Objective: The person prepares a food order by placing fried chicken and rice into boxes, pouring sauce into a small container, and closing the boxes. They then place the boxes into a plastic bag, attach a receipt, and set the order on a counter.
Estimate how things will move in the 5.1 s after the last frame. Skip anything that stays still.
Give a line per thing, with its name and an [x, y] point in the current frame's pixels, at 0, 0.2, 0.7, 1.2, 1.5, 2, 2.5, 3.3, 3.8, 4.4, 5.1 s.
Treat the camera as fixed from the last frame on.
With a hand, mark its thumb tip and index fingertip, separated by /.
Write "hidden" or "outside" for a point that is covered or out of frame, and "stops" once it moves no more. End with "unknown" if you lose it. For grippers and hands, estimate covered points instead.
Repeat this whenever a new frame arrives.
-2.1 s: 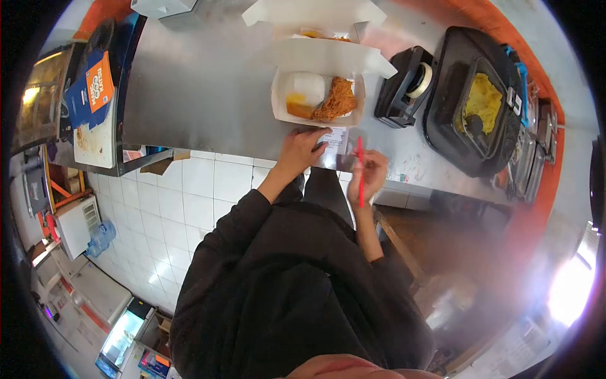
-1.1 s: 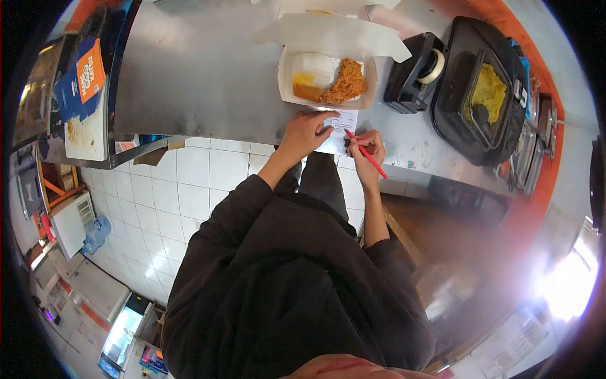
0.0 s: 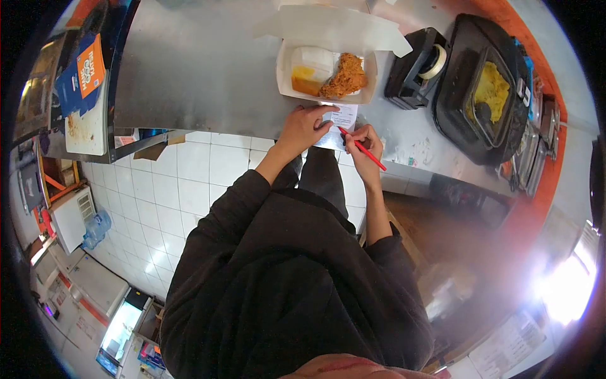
red pen: [363, 149] [366, 151] [464, 61] [449, 41] stops
white and red fried chicken box: [327, 73] [327, 73] [327, 73] [324, 77] [327, 83] [324, 85] [327, 79] [329, 79] [326, 78] [324, 95] [324, 95]
white and red fried chicken box: [329, 1] [329, 1] [329, 1] [329, 1] [329, 1] [329, 1] [329, 1] [329, 1] [329, 1] [325, 11] [310, 41]
left hand: [331, 124]/[337, 110] [331, 124]/[336, 110] [325, 8]/outside [294, 61]/[274, 40] [285, 62]/[285, 55] [303, 85]/[302, 48] [304, 105]/[326, 58] [318, 104]/[341, 69] [319, 103]/[340, 67] [285, 20]/[267, 4] [259, 41]/[261, 39]
right hand: [349, 133]/[355, 138] [352, 133]/[358, 138] [459, 41]/[458, 52] [364, 64]/[372, 53] [369, 69]/[371, 77] [350, 94]/[364, 59] [352, 101]/[339, 73] [417, 111]/[407, 117] [333, 105]/[340, 88] [376, 30]/[378, 29] [377, 57]/[378, 71]

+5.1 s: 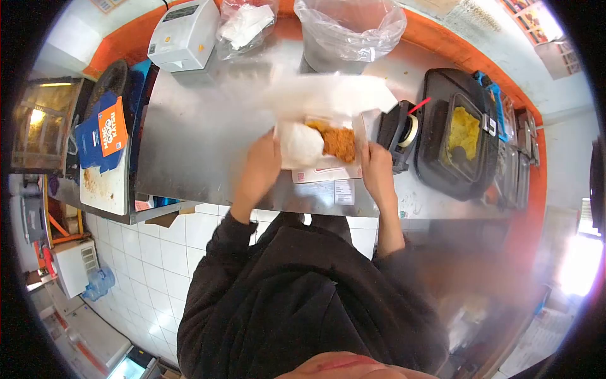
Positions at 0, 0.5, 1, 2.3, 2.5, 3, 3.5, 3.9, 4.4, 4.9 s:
white and red fried chicken box: [320, 143] [334, 158] [333, 149] [321, 149] [330, 154] stops
left hand: [278, 136]/[277, 133] [311, 127]/[303, 95] [317, 172]/[307, 132] [297, 159]/[290, 139] [321, 165]/[317, 126] [322, 177]/[337, 140] [332, 181]/[345, 145] [331, 182]/[347, 148] [328, 177]/[345, 145] [326, 178]/[341, 146]
right hand: [363, 140]/[365, 150] [394, 172]/[404, 158] [374, 156]/[383, 142] [364, 148]/[368, 136] [361, 168]/[364, 134] [355, 172]/[348, 149] [362, 173]/[360, 153] [408, 153]/[402, 156] [401, 175]/[402, 179] [415, 177]/[412, 184]

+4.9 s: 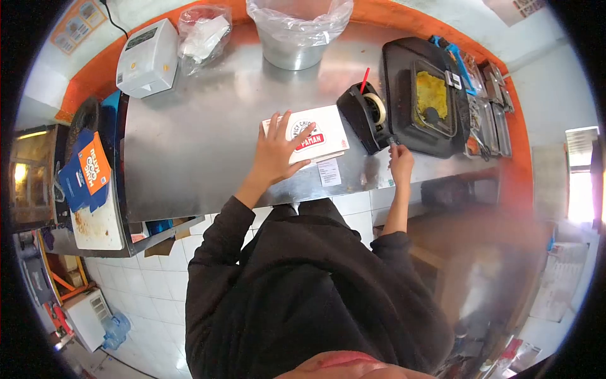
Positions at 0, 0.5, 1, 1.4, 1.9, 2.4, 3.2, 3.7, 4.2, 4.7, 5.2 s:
white and red fried chicken box: [322, 158] [322, 158] [314, 160] [308, 161] [301, 163] hidden hidden hidden hidden [451, 303] [451, 303]
white and red fried chicken box: [306, 135] [307, 134] [306, 133] [305, 135] [299, 136] [398, 197] [445, 317] [459, 302] [458, 299] [467, 305] [467, 305]
clear plastic carrier bag: hidden hidden hidden hidden hidden hidden hidden [483, 303] [485, 303] [481, 342] [463, 371]
left hand: [308, 159]/[315, 124] [307, 160]/[314, 126] [308, 158]/[316, 123] [306, 157]/[313, 122] [274, 150]/[272, 139] [348, 178]/[346, 164] [453, 305]/[448, 300] [467, 293]/[462, 288] [464, 289]/[459, 285] [472, 333]/[472, 331] [470, 364]/[465, 366]
right hand: [393, 143]/[392, 150] [390, 157]/[387, 162] [316, 153]/[318, 137] [351, 151]/[354, 139] [333, 123]/[320, 126] [429, 213]/[426, 181] [448, 332]/[444, 324] [477, 305]/[476, 306] [487, 305]/[484, 305] [487, 354]/[487, 350] [464, 376]/[463, 372]

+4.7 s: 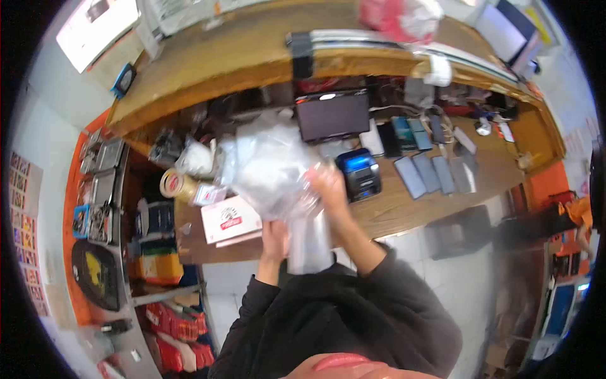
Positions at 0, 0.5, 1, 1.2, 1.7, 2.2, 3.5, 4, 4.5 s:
clear plastic carrier bag: [282, 189] [376, 227] [431, 268] [446, 266] [450, 264] [438, 298] [335, 336] [315, 364] [312, 353]
left hand: [265, 214]/[276, 201] [352, 212]/[369, 213] [398, 225]/[403, 226] [386, 221]/[391, 219] [382, 221]/[397, 220] [421, 271]/[421, 266] [285, 327]/[277, 335] [283, 350]/[288, 349] [263, 351]/[263, 348]
right hand: [310, 166]/[302, 166] [402, 221]/[382, 229] [493, 292]/[468, 278] [504, 290]/[486, 275] [499, 281]/[487, 269] [424, 277]/[425, 282] [384, 332]/[388, 333] [324, 342]/[321, 330] [349, 348]/[346, 336]

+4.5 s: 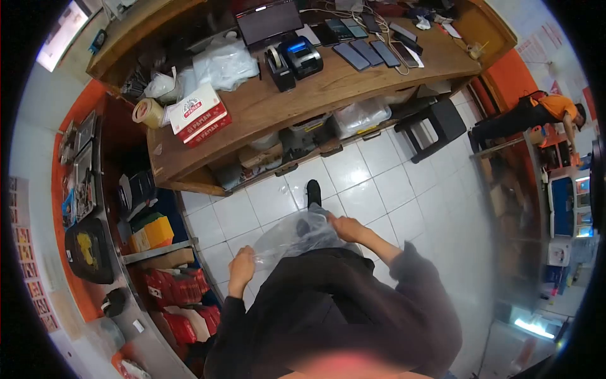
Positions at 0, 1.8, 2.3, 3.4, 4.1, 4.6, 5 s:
white and red fried chicken box: [195, 108] [195, 108] [195, 108] [195, 108] [196, 112] [182, 108] [244, 47]
clear plastic carrier bag: [298, 237] [260, 107] [264, 111] [259, 98] [213, 71] stops
left hand: [246, 249]/[246, 246] [220, 62]/[217, 52] [242, 121]/[266, 89] [248, 83]/[258, 71] [168, 117]/[172, 121] [160, 112]/[171, 115] [213, 38]/[223, 43]
right hand: [337, 221]/[329, 206] [260, 117]/[264, 95] [263, 126]/[266, 99] [256, 60]/[255, 57] [223, 61]/[225, 57] [189, 92]/[204, 89] [254, 46]/[263, 49]

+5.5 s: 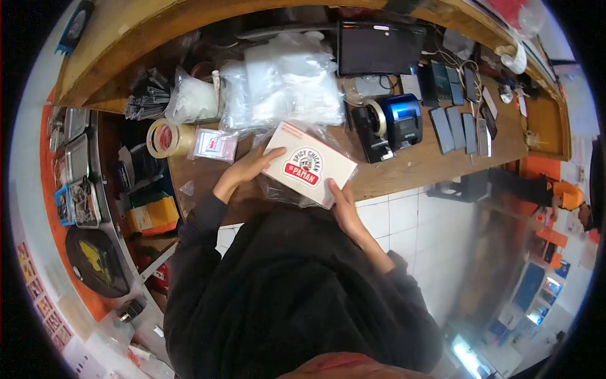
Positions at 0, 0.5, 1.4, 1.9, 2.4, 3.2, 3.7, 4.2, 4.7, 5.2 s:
white and red fried chicken box: [308, 165] [294, 163] [294, 163] [294, 163] [294, 163] [294, 163] [294, 163] [294, 163] [303, 182] [299, 184]
clear plastic carrier bag: [294, 189] [294, 189] [294, 189] [294, 189] [294, 189] [294, 189] [294, 189] [254, 174] [279, 181] [295, 182]
small clear plastic packet: hidden hidden hidden hidden hidden [274, 75] [236, 145] [248, 131] hidden hidden
left hand: [286, 150]/[285, 142] [304, 55]/[299, 52] [288, 59]/[284, 51] [289, 59]/[283, 51] [283, 59]/[275, 52] [261, 100]/[262, 86] [242, 138]/[241, 132] [252, 136]/[247, 118] [249, 167]/[256, 159] [261, 180]/[250, 164]
right hand: [331, 180]/[333, 170] [356, 108]/[356, 116] [309, 65]/[312, 61] [313, 60]/[314, 53] [292, 56]/[298, 52] [282, 56]/[273, 60] [248, 152]/[258, 144] [294, 103]/[293, 111] [335, 162]/[334, 159] [339, 174]/[347, 171]

